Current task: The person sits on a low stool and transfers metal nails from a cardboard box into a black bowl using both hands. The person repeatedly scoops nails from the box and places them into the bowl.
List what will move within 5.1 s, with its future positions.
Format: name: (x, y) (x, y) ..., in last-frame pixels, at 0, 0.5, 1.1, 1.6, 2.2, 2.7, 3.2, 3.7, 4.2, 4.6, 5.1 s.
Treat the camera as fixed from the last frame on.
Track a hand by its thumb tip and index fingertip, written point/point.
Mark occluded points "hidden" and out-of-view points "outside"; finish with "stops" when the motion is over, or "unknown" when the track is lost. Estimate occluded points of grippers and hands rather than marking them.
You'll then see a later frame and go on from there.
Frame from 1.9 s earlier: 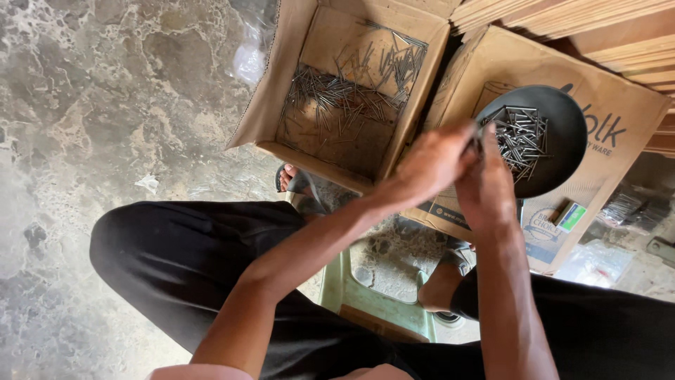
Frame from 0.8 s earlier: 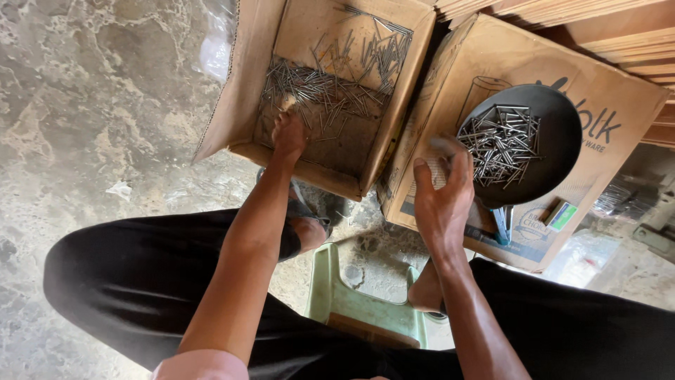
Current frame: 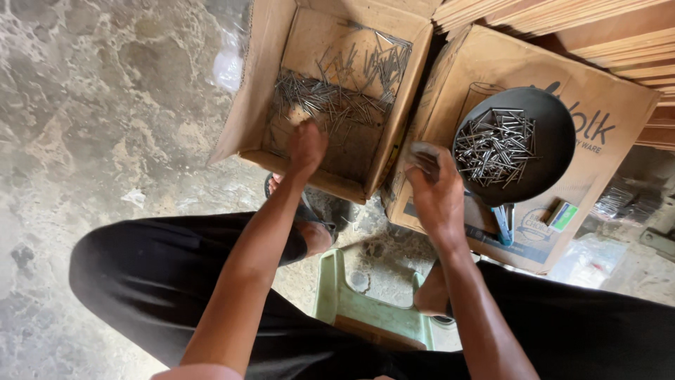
handful of metal nails: (309, 125) (475, 152) hidden hidden hidden hidden hidden hidden hidden hidden hidden
handful of metal nails: hidden hidden hidden (305, 127) (316, 119) (473, 148) (501, 156) hidden hidden hidden hidden
handful of metal nails: hidden hidden hidden hidden hidden hidden hidden hidden (332, 115) (327, 127) (477, 142)
left hand: (327, 135)/(319, 133) (464, 170)/(462, 159) (320, 137)/(307, 132) (319, 137)/(309, 132) (331, 129)/(325, 127) (464, 174)/(469, 161) (350, 144)/(341, 128) (339, 122)/(330, 104) (339, 125)/(339, 118) (337, 136)/(332, 129) (472, 175)/(470, 156)
right hand: (410, 167)/(415, 145) (491, 141)/(461, 133) (446, 158)/(456, 140) (418, 162)/(424, 142) (414, 163)/(421, 144) (492, 136)/(464, 125) (484, 145)/(509, 131) (425, 159)/(433, 141) (419, 158)/(426, 142) (417, 159)/(424, 142) (476, 139)/(479, 130)

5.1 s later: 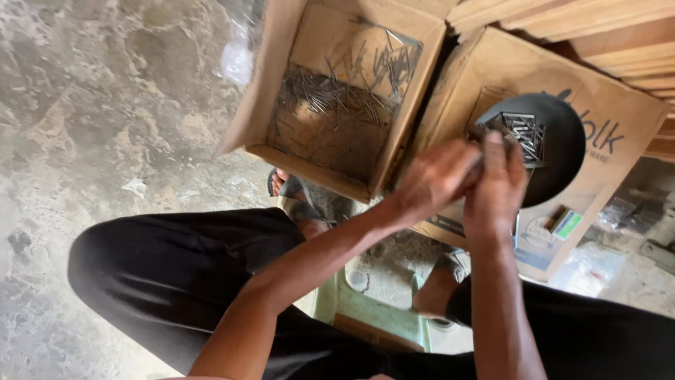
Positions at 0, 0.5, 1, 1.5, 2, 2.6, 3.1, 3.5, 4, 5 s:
handful of metal nails: hidden hidden hidden (325, 139) (444, 134) (487, 159) hidden hidden hidden hidden
handful of metal nails: hidden hidden hidden hidden hidden hidden hidden hidden (306, 149) (523, 164)
left hand: (481, 173)/(480, 153) (364, 146)/(356, 136) (334, 128)/(330, 120) (334, 148)/(331, 150) (430, 146)/(429, 118) (460, 178)/(482, 166) (309, 136)/(320, 131) (294, 151)/(294, 151) (316, 155)/(315, 146) (430, 153)/(421, 143)
right hand: (489, 136)/(491, 127) (502, 143)/(531, 132) (461, 143)/(482, 125) (444, 148)/(458, 131) (465, 145)/(446, 140) (502, 147)/(476, 143) (527, 154)/(547, 148) (399, 167)/(412, 149) (403, 168)/(414, 149) (530, 152)/(533, 148)

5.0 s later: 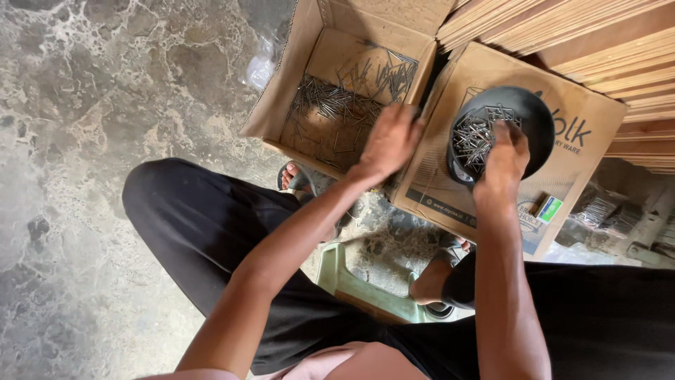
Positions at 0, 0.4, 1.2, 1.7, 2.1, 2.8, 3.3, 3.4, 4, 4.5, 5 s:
handful of metal nails: hidden hidden hidden (310, 151) (310, 150) (468, 118) hidden hidden hidden hidden hidden
handful of metal nails: hidden hidden hidden hidden hidden hidden hidden hidden hidden (321, 124) (390, 112)
left hand: (423, 123)/(416, 117) (326, 142)/(322, 148) (324, 152)/(322, 156) (321, 155)/(321, 153) (321, 158)/(316, 155) (464, 136)/(468, 125) (346, 134)/(342, 129) (335, 132)/(333, 126) (329, 121)/(326, 120) (327, 134)/(325, 123) (390, 129)/(390, 117)
right hand: (503, 118)/(508, 122) (456, 142)/(470, 126) (418, 132)/(422, 120) (417, 132)/(417, 122) (409, 136)/(410, 125) (478, 114)/(449, 111) (458, 117)/(474, 107) (438, 122)/(450, 109) (402, 123)/(409, 114) (390, 134)/(394, 128) (430, 99)/(414, 111)

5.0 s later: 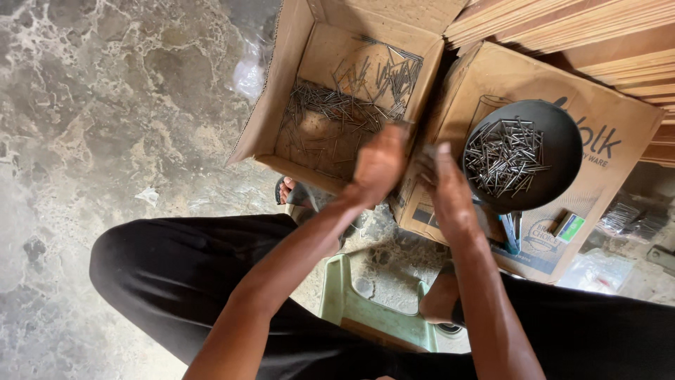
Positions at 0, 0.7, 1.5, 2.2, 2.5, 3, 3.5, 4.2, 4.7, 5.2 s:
handful of metal nails: (395, 131) (522, 162) hidden hidden hidden hidden hidden hidden hidden hidden
handful of metal nails: hidden hidden hidden (363, 119) (486, 151) (519, 161) hidden hidden hidden hidden
handful of metal nails: hidden hidden hidden hidden hidden hidden hidden (346, 127) (473, 153) (510, 169)
left hand: (396, 150)/(395, 136) (368, 140)/(364, 128) (345, 117)/(342, 109) (352, 124)/(354, 113) (462, 171)/(470, 163) (363, 143)/(361, 130) (340, 134)/(332, 125) (359, 140)/(352, 128) (461, 173)/(471, 158) (374, 147)/(368, 132)
right hand: (445, 143)/(425, 143) (502, 153)/(537, 136) (415, 154)/(432, 131) (428, 161)/(442, 140) (512, 140)/(466, 136) (529, 149)/(526, 149) (497, 140)/(493, 137) (419, 154)/(408, 153) (492, 147)/(454, 134) (492, 161)/(519, 147)

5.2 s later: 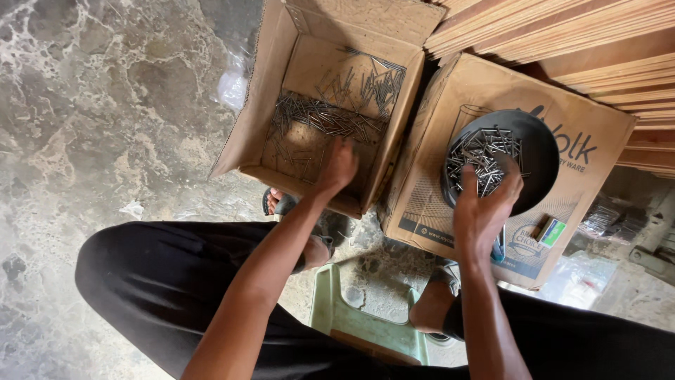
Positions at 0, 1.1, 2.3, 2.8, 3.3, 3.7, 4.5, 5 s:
handful of metal nails: hidden (326, 136) (500, 194) hidden hidden hidden hidden hidden
left hand: (360, 155)/(353, 140) (339, 149)/(331, 136) (411, 148)/(414, 136) (345, 162)/(341, 154) (326, 165)/(327, 164) (326, 154)/(323, 153) (328, 137)/(325, 133) (324, 140)/(322, 141)
right hand: (471, 168)/(496, 155) (373, 195)/(374, 181) (525, 176)/(511, 170) (505, 200)/(506, 183) (457, 208)/(458, 193) (385, 192)/(384, 178) (374, 187)/(368, 179) (378, 187)/(372, 178)

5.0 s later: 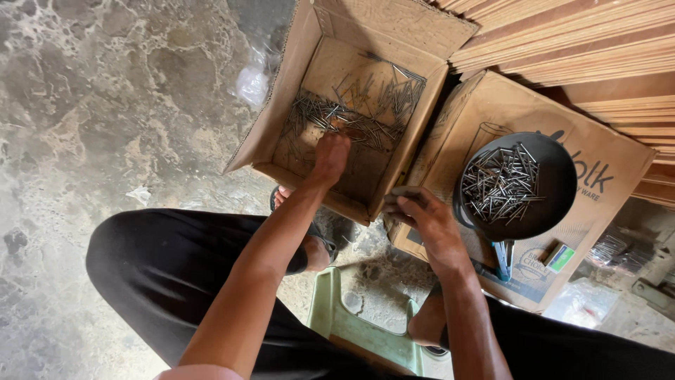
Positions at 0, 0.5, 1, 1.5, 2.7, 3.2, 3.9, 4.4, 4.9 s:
handful of metal nails: (336, 134) (430, 181) (503, 207) hidden hidden hidden hidden hidden hidden
handful of metal nails: hidden hidden hidden hidden (404, 131) (509, 200) hidden hidden hidden
left hand: (340, 143)/(338, 144) (422, 194)/(429, 186) (427, 149)/(432, 137) (360, 154)/(359, 139) (416, 165)/(432, 154) (487, 213)/(501, 201) (354, 150)/(357, 141) (358, 152)/(356, 150) (380, 148)/(379, 138)
right hand: (398, 198)/(392, 188) (449, 181)/(423, 183) (524, 191)/(512, 182) (467, 191)/(491, 172) (455, 190)/(470, 175) (523, 192)/(500, 188) (443, 187)/(455, 169) (428, 187)/(437, 172) (436, 193)/(440, 178)

